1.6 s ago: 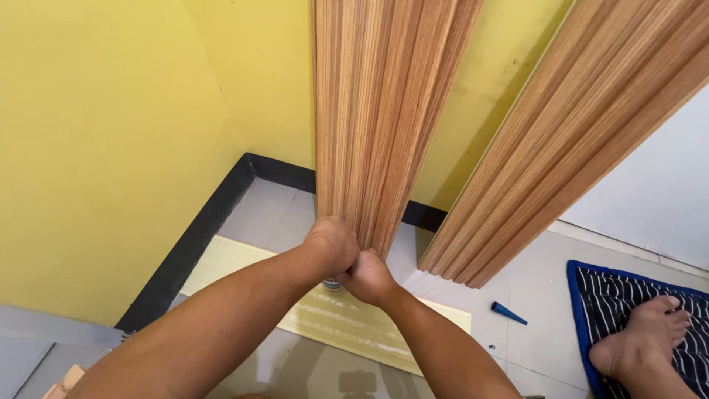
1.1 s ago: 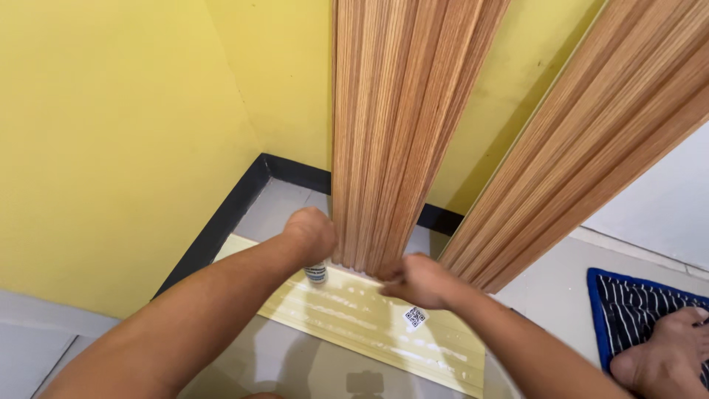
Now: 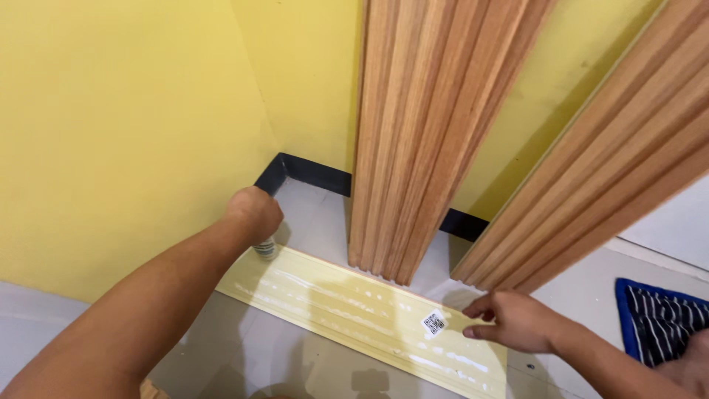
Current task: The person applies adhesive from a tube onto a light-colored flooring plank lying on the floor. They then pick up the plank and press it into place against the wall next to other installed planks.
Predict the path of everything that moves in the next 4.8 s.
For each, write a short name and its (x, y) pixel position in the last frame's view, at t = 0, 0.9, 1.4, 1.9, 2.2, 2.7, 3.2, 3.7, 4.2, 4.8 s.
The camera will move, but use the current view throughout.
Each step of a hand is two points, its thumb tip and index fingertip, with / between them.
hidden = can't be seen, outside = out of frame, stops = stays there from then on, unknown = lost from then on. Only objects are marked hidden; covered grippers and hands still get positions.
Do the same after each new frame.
white and blue adhesive tube: (264, 246) (245, 239) (234, 235) (240, 233) (243, 232) (249, 231) hidden hidden hidden hidden
left hand: (260, 226)/(259, 223) (236, 221)/(237, 217) (229, 214)/(227, 204) (255, 202)/(253, 205) (247, 204)/(247, 206) (254, 193)/(256, 195) (243, 200)/(243, 202) (252, 207)/(250, 209) (275, 216)/(275, 216) (310, 231)/(309, 231)
right hand: (466, 334)/(465, 316) (224, 246)/(232, 219) (232, 229)/(244, 229) (235, 225)/(237, 209) (234, 223)/(234, 212) (244, 223)/(240, 211) (244, 219)/(248, 217) (255, 225)/(259, 225) (274, 231)/(276, 229) (307, 246)/(310, 244)

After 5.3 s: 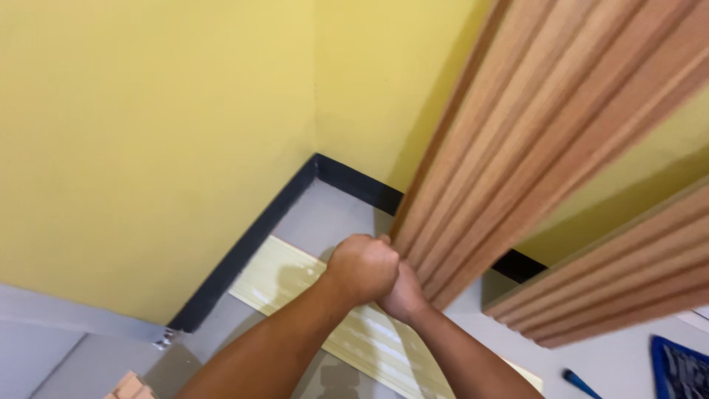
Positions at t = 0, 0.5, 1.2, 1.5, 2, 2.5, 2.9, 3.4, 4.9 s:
left hand: (388, 267)/(383, 267) (411, 281)/(405, 281) (565, 359)/(551, 355) (601, 373)/(587, 374) (598, 386)/(583, 381) (535, 357)/(525, 354) (512, 353)/(505, 352) (322, 323)/(322, 320) (272, 226)/(265, 225)
right hand: (366, 280)/(367, 271) (383, 287)/(381, 271) (493, 340)/(505, 325) (514, 358)/(513, 341) (515, 364)/(521, 356) (475, 338)/(487, 324) (461, 337)/(474, 327) (555, 392)/(560, 373) (255, 245)/(260, 235)

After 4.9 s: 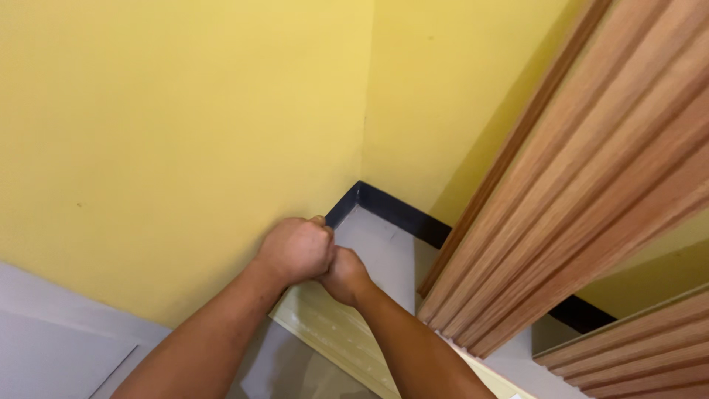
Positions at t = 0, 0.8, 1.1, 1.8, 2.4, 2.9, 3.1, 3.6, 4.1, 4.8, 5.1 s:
white and blue adhesive tube: hidden hidden (313, 260) hidden hidden hidden hidden (314, 268) (337, 310) (330, 328) (350, 338)
left hand: (325, 253)/(317, 251) (334, 242)/(325, 241) (333, 226)/(321, 227) (330, 241)/(322, 240) (311, 265)/(299, 267) (306, 275)/(294, 276) (312, 263)/(301, 264) (321, 240)/(307, 243) (305, 264)/(296, 268) (274, 319)/(290, 322) (308, 324)/(316, 353)
right hand: (305, 270)/(309, 259) (321, 258)/(323, 258) (317, 247)/(322, 243) (321, 256)/(323, 258) (301, 275)/(306, 275) (291, 281)/(293, 282) (300, 280)/(303, 281) (301, 266)/(310, 260) outside outside outside

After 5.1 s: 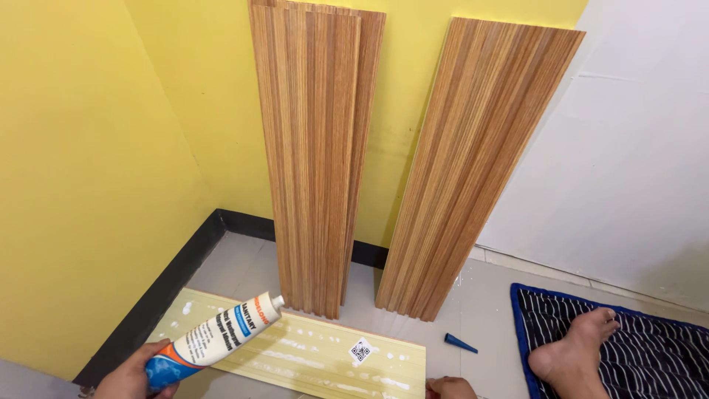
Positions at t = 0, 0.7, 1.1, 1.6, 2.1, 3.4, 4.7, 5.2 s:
white and blue adhesive tube: (213, 339) (240, 368) (260, 361) (337, 350) (343, 352) (274, 352) (255, 348) (291, 327)
left hand: (166, 339)/(182, 363) (210, 372)/(224, 360) (230, 372)/(248, 360) (304, 367)/(318, 371) (309, 374)/(325, 372) (238, 364)/(256, 374) (208, 362)/(223, 365) (244, 330)/(254, 330)
right hand: (426, 376)/(421, 382) (421, 364)/(428, 363) (290, 386)/(298, 362) (325, 325)/(324, 325) (337, 319)/(335, 327) (394, 338)/(399, 338) (421, 378)/(435, 346) (422, 373)/(440, 349)

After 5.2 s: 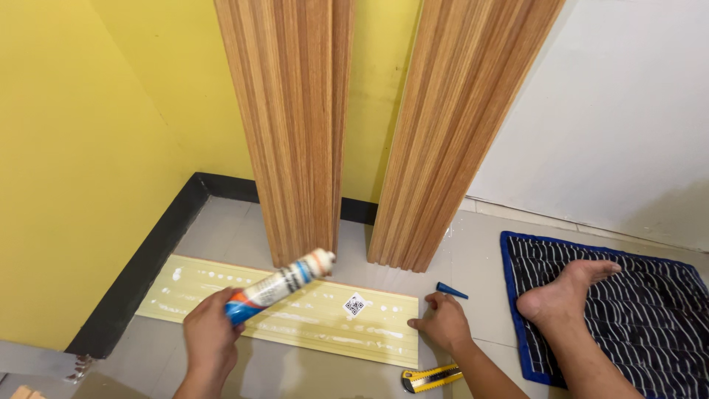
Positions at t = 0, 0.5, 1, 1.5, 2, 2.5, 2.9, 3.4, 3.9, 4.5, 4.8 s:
white and blue adhesive tube: (277, 287) (391, 306) (400, 307) (408, 308) (416, 309) hidden hidden hidden hidden (418, 292) (415, 299)
left hand: (228, 292)/(239, 292) (403, 276)/(392, 274) (441, 301)/(430, 294) (443, 301)/(432, 296) (442, 280)/(428, 274) (449, 293)/(441, 291) (440, 281)/(438, 283) (438, 281)/(434, 281) (430, 273)/(425, 273) (424, 265)/(420, 264) (428, 263)/(425, 262)
right hand: (413, 325)/(430, 301) (398, 319)/(404, 289) (553, 282)/(529, 286) (639, 274)/(615, 286) (638, 271)/(613, 284) (636, 273)/(606, 282) (630, 263)/(599, 290) (636, 264)/(604, 289) (624, 263)/(596, 291) stops

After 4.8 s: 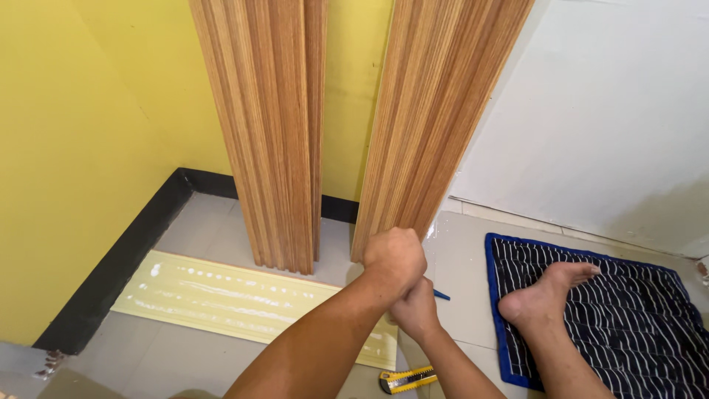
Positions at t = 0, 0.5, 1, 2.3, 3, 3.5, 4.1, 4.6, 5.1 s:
white and blue adhesive tube: (397, 298) (392, 310) hidden (378, 292) (388, 305) (387, 310) (351, 313) hidden hidden
left hand: (409, 262)/(406, 261) (413, 270)/(401, 270) (410, 265)/(407, 269) (385, 249)/(380, 245) (398, 273)/(386, 270) (390, 281)/(383, 276) (363, 276)/(358, 270) (348, 268)/(342, 263) (317, 268)/(315, 261)
right hand: (600, 264)/(577, 289) (605, 265)/(586, 290) (377, 283)/(388, 273) (368, 280)/(371, 274) (379, 300)/(382, 295) (377, 302)/(380, 296) (348, 301)/(351, 286) (338, 287)/(339, 284) (312, 288)/(316, 287)

